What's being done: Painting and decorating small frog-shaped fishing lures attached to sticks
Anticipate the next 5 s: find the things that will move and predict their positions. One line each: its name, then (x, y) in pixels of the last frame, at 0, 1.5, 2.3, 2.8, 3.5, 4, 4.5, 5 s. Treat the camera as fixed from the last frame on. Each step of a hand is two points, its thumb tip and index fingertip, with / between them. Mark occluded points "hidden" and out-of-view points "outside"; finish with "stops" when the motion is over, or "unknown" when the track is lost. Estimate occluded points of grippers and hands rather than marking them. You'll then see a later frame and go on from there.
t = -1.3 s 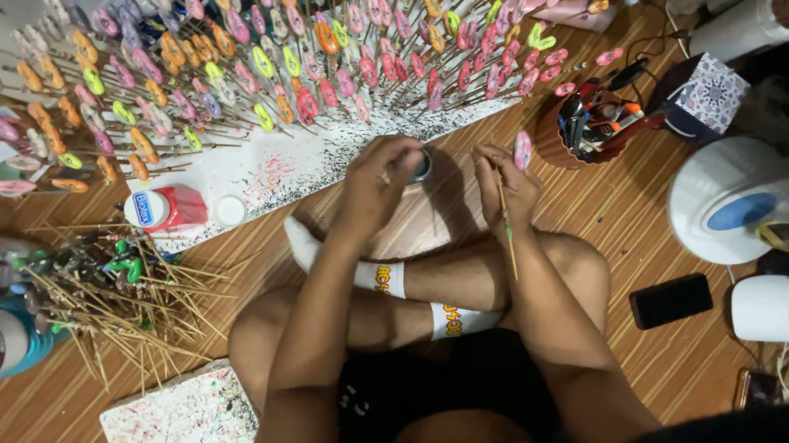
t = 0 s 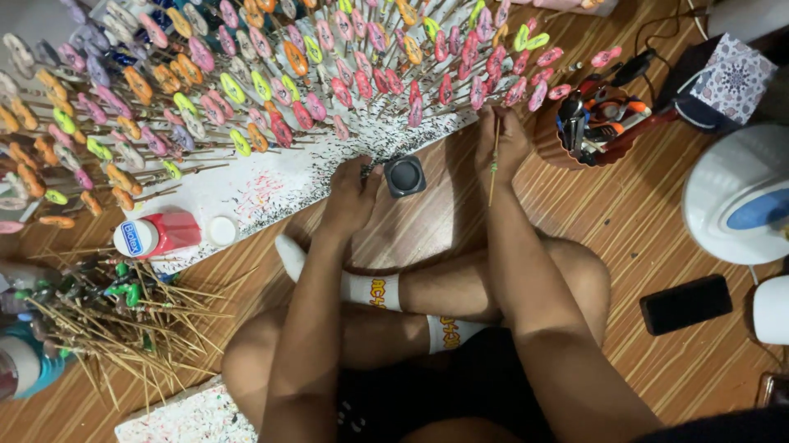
neon yellow frog lure on a stick: hidden outside outside outside outside (307, 148) (311, 130) (323, 159)
thin wooden painting stick with green band: (494, 162) (244, 364) outside outside (527, 208) (496, 160) (497, 159) (518, 161)
left hand: (380, 168)/(370, 162) (202, 434)/(186, 425) outside outside (239, 304)/(240, 274) (353, 193)/(374, 184) (341, 182)/(353, 153) (348, 183)/(355, 167)
right hand: (486, 110)/(488, 112) (166, 388)/(159, 372) outside outside (470, 192)/(463, 184) (453, 142)/(458, 137) (456, 147)/(461, 146) (469, 150)/(459, 147)

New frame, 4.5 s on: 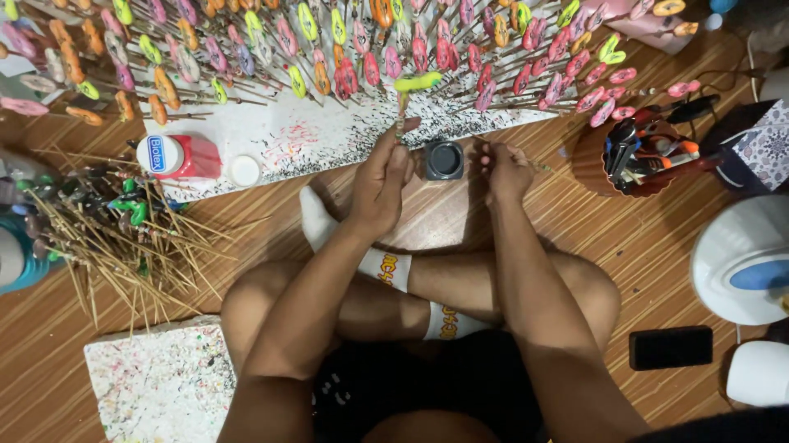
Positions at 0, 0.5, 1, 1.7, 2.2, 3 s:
neon yellow frog lure on a stick: (418, 82) (414, 116) (394, 116) (401, 119) (423, 137) (428, 158)
thin wooden painting stick with green band: (533, 166) (561, 171) (495, 168) (497, 164) (581, 167) (557, 207)
left hand: (400, 149)/(418, 123) (403, 153)/(415, 137) (402, 144)/(416, 125) (409, 143)/(423, 129) (429, 155)/(444, 150) (440, 172)/(453, 173)
right hand: (495, 146)/(500, 146) (515, 150)/(506, 145) (468, 165)/(461, 166) (470, 163)/(465, 159) (567, 155)/(552, 150) (493, 175)/(494, 166)

